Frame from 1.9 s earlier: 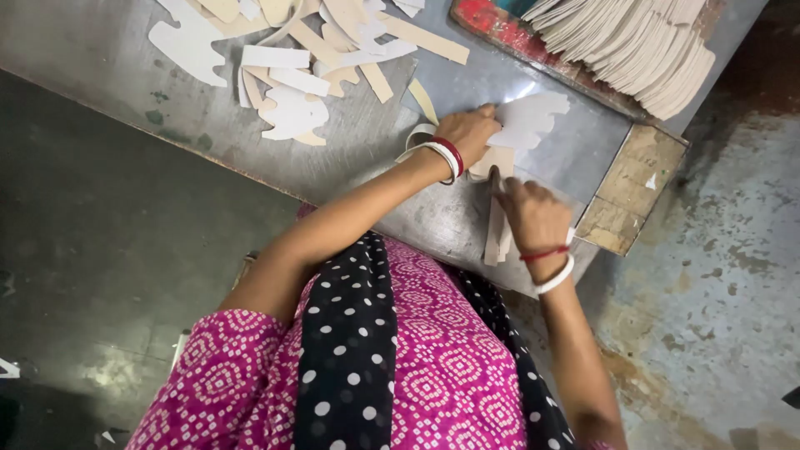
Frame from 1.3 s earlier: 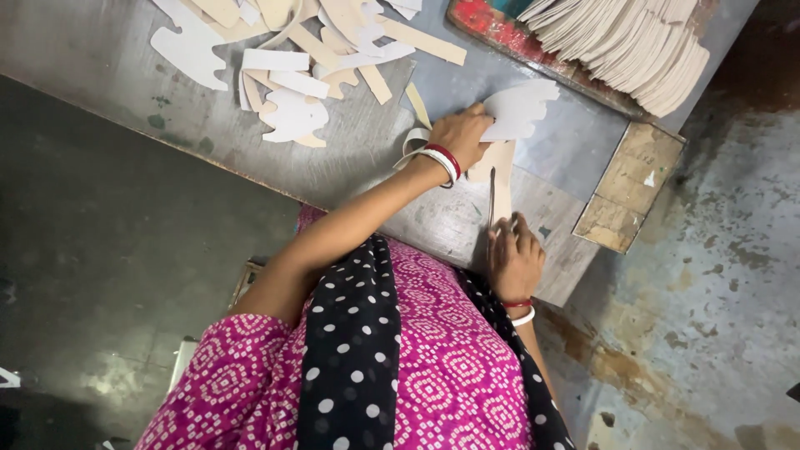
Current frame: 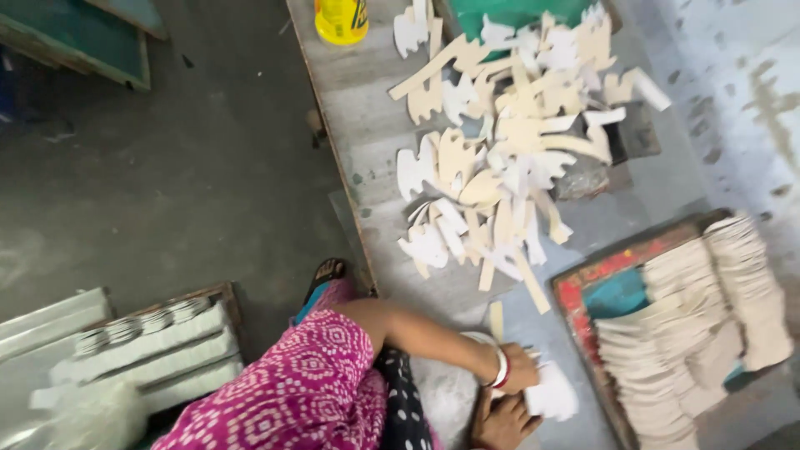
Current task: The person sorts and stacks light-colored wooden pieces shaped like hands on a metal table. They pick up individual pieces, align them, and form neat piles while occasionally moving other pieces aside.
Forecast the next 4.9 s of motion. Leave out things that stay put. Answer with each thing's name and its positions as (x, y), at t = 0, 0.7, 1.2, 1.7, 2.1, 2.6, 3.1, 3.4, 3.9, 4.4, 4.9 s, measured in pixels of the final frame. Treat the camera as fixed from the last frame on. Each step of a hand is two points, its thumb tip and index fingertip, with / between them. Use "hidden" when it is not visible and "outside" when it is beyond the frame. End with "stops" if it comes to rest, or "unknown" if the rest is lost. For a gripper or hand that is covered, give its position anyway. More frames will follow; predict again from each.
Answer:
bundle of hand-shaped cutouts: (550, 392) (539, 385) (569, 288) (425, 203) (501, 252) (512, 252) (537, 273) (615, 437) (573, 393) (487, 225) (459, 263)
beige hand-shaped cutout: hidden hidden hidden (573, 235) (540, 291) (521, 314) (586, 400) outside (546, 420) (574, 426) (574, 426)
white hand-shaped cutout: hidden hidden hidden hidden hidden hidden (563, 339) (563, 339) (563, 339) (550, 321) (540, 297)
left hand: (518, 389)/(521, 385) (518, 377)/(516, 374) (547, 293)/(534, 315) (440, 221)/(439, 240) (516, 283)/(511, 268) (505, 292)/(503, 288) (532, 318)/(530, 305) (564, 428)/(573, 417) (550, 396)/(557, 380) (481, 235)/(477, 264) (456, 277)/(468, 295)
right hand: (484, 389)/(528, 387) (446, 448)/outside (580, 382)/(586, 379) (555, 243)/(567, 234) (537, 307)/(533, 315) (510, 319)/(526, 319) (577, 404)/(566, 403) (561, 434)/(551, 437) outside (497, 335)/(516, 340) (488, 298)/(499, 295)

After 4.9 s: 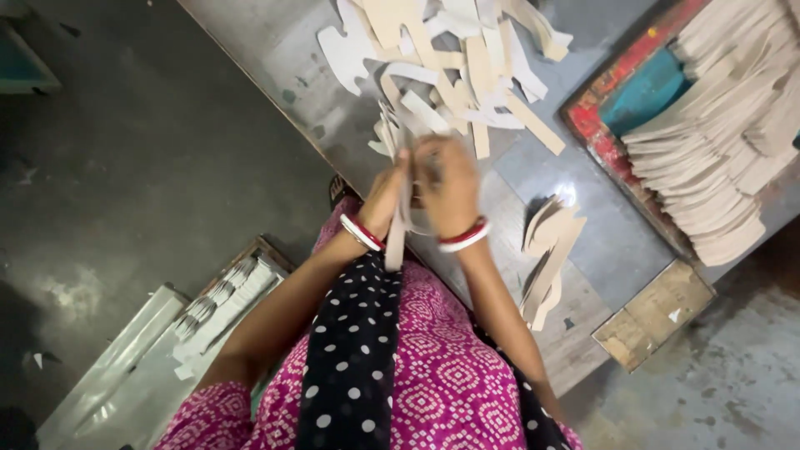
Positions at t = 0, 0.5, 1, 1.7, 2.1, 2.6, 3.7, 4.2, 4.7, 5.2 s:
bundle of hand-shaped cutouts: (395, 135) (275, 99) (280, 120) (422, 111) (521, 177) (607, 234) (399, 133) (393, 122) (297, 97) (383, 121)
beige hand-shaped cutout: (394, 15) (394, 15) (402, 25) (487, 182) (593, 256) stops
white hand-shaped cutout: hidden hidden hidden (521, 160) (521, 160) (521, 160) (538, 165) (416, 119) (305, 71) hidden
white hand-shaped cutout: (405, 143) (405, 143) (405, 143) (405, 143) (405, 143) (405, 143) (405, 143) (428, 154) (449, 164) (536, 22)
left hand: (397, 152)/(423, 163) (273, 101)/(304, 128) (298, 124)/(310, 147) (442, 133)/(444, 152) (562, 233)/(549, 214) (588, 237)/(585, 231) (418, 148)/(425, 171) (416, 137)/(430, 159) (325, 93)/(332, 111) (403, 126)/(424, 138)
right hand: (428, 159)/(433, 151) (407, 142)/(406, 135) (430, 70)/(445, 55) (493, 210)/(494, 207) (591, 277)/(578, 275) (554, 349)/(566, 352) (514, 179)/(549, 174) (426, 165)/(425, 139) (454, 145)/(475, 128) (497, 152)/(505, 143)

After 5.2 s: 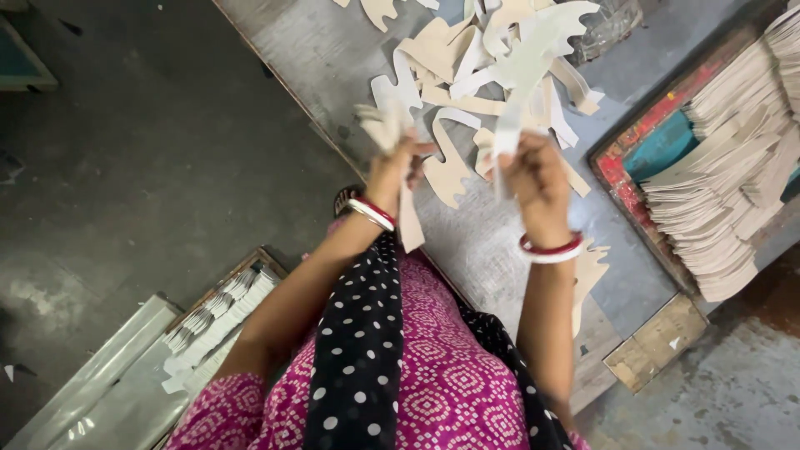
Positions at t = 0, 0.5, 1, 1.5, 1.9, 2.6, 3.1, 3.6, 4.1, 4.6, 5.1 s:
bundle of hand-shaped cutouts: (388, 127) (459, 130) (414, 105) (337, 112) (387, 119) (251, 111) (328, 131) (380, 129) (556, 189) (619, 273) (641, 244)
white hand-shaped cutout: (544, 44) (487, 140) (439, 95) hidden hidden hidden hidden hidden hidden hidden hidden
beige hand-shaped cutout: (446, 172) (446, 172) (457, 174) (348, 100) hidden hidden hidden hidden hidden hidden hidden
beige hand-shaped cutout: hidden hidden hidden (443, 131) (412, 113) (256, 90) hidden hidden hidden hidden hidden
white hand-shaped cutout: (394, 95) (394, 95) (394, 95) (394, 95) (394, 95) (394, 95) (375, 29) (423, 123) (706, 369) (596, 309) (597, 310)
left hand: (407, 134)/(426, 148) (486, 165)/(495, 174) (420, 113)/(435, 135) (364, 121)/(372, 128) (398, 141)/(414, 149) (275, 114)/(297, 127) (350, 136)/(370, 147) (416, 148)/(428, 155) (567, 223)/(551, 228) (589, 262)/(591, 264) (608, 258)/(605, 242)
right hand: (500, 164)/(508, 156) (472, 201)/(486, 180) (458, 213)/(441, 181) (444, 129)/(454, 121) (449, 166)/(429, 158) (424, 131)/(422, 104) (414, 91)/(402, 101) (425, 194)/(414, 189) (634, 350)/(657, 344) (567, 327)/(593, 309) (571, 332)/(587, 331)

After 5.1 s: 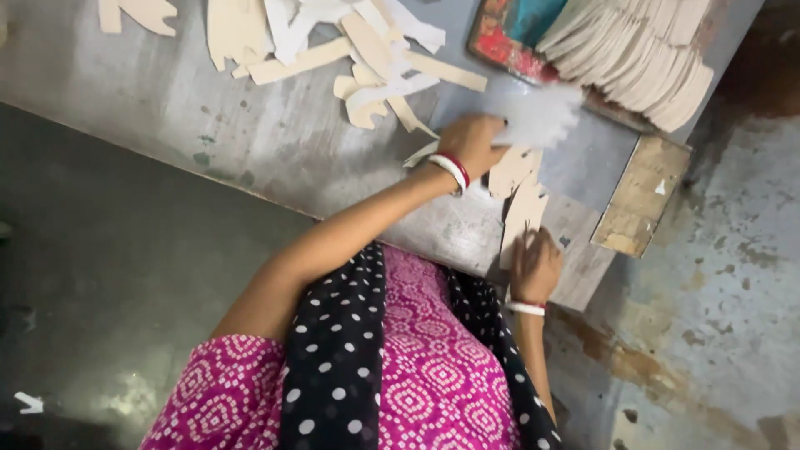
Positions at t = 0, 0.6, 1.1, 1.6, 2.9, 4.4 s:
bundle of hand-shaped cutouts: (538, 119) (526, 122) (518, 88) (527, 145) (291, 98) (546, 166)
white hand-shaped cutout: (526, 207) (542, 195) (539, 168) (517, 185) (476, 169) hidden
cream hand-shaped cutout: (361, 104) (361, 104) (361, 104) (361, 104) (343, 91) (533, 205)
left hand: (511, 150)/(503, 134) (513, 155)/(496, 134) (515, 127)/(502, 131) (498, 160)/(502, 145) (327, 122)/(337, 128) (519, 166)/(522, 163)
right hand: (520, 239)/(535, 230) (549, 218)/(558, 217) (548, 200)/(557, 195) (508, 234)/(520, 221) (333, 120)/(329, 115) (539, 251)/(535, 268)

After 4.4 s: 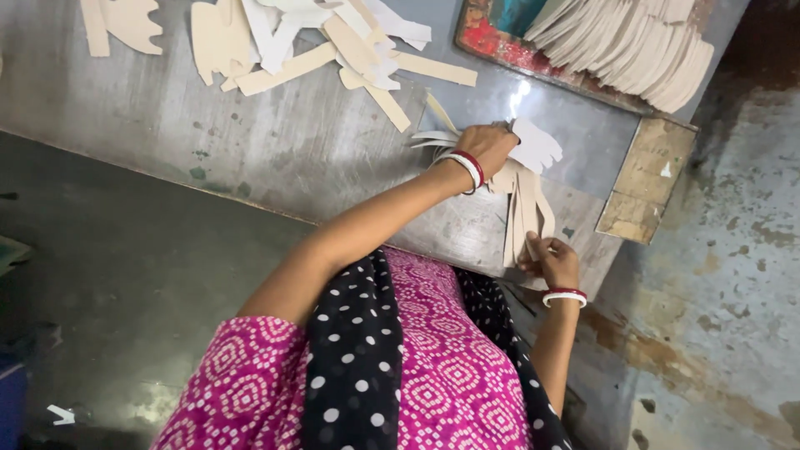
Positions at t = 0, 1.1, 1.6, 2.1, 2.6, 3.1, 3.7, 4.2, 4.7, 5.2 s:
bundle of hand-shaped cutouts: (534, 146) (229, 153) (243, 139) (260, 131) (140, 161) (150, 158) (182, 159) (256, 136) (272, 132) (195, 158)
cream hand-shaped cutout: (525, 188) (500, 156) stops
beige hand-shaped cutout: hidden (403, 171) (409, 152) (272, 120) hidden hidden hidden hidden hidden hidden
beige hand-shaped cutout: hidden (317, 137) (317, 137) (317, 137) (266, 104) (345, 140) (280, 106) (277, 104) hidden hidden
cream hand-shaped cutout: hidden hidden hidden hidden hidden hidden hidden hidden (333, 36) (194, 150)
left hand: (507, 148)/(510, 145) (256, 152)/(277, 159) (280, 146)/(297, 153) (261, 143)/(307, 148) (171, 147)/(186, 165) (183, 151)/(198, 166) (211, 151)/(224, 167) (290, 147)/(305, 147) (308, 147)/(318, 144) (217, 153)/(241, 168)
right hand: (533, 233)/(531, 251) (392, 154)/(389, 131) (435, 184)/(438, 172) (316, 190)/(308, 174) (294, 116)/(304, 105) (374, 172)/(375, 152) (326, 153)/(320, 141) (323, 146)/(324, 136) (359, 47)/(352, 33) (275, 215)/(248, 205)

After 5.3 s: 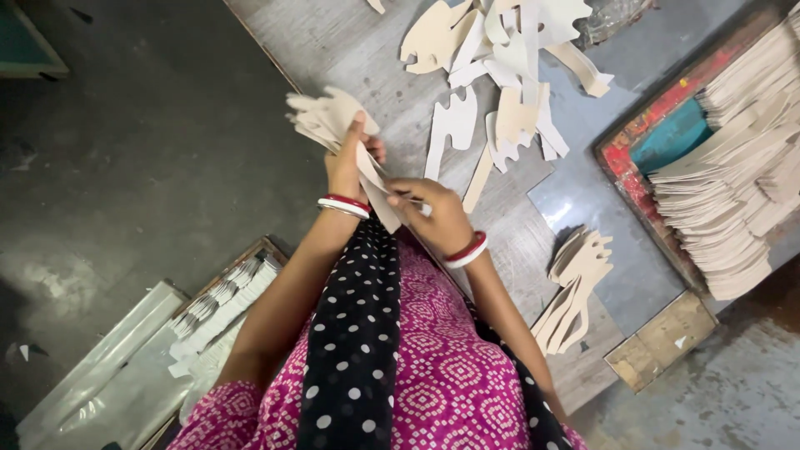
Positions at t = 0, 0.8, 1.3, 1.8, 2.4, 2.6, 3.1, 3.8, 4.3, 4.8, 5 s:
bundle of hand-shaped cutouts: (332, 121) (365, 96) (460, 119) (446, 132) (392, 103) (352, 106) (362, 102) (452, 137) (418, 110) (400, 112) (383, 113)
white hand-shaped cutout: (454, 120) (555, 195) (587, 262) stops
cream hand-shaped cutout: (348, 110) (384, 84) hidden hidden hidden hidden hidden hidden hidden hidden hidden
beige hand-shaped cutout: (515, 115) (515, 115) (515, 115) (515, 115) (515, 115) (524, 114) (569, 173) (472, 134) (428, 103) (408, 104) (389, 104)
left hand: (360, 117)/(364, 138) (413, 127)/(405, 118) (484, 166)/(484, 162) (480, 179)/(480, 164) (398, 114)/(412, 137) (363, 117)/(377, 141) (398, 127)/(396, 131) (468, 193)/(460, 190) (415, 135)/(435, 155) (414, 143)/(427, 149) (401, 136)/(415, 140)
right hand: (403, 196)/(395, 182) (567, 236)/(568, 224) (602, 286)/(621, 290) (454, 214)/(469, 195) (432, 203)/(431, 195) (508, 132)/(525, 119) (565, 200)/(562, 187) (476, 174)/(470, 157) (432, 172)/(451, 139) (417, 186)/(431, 151) (415, 192)/(421, 164)

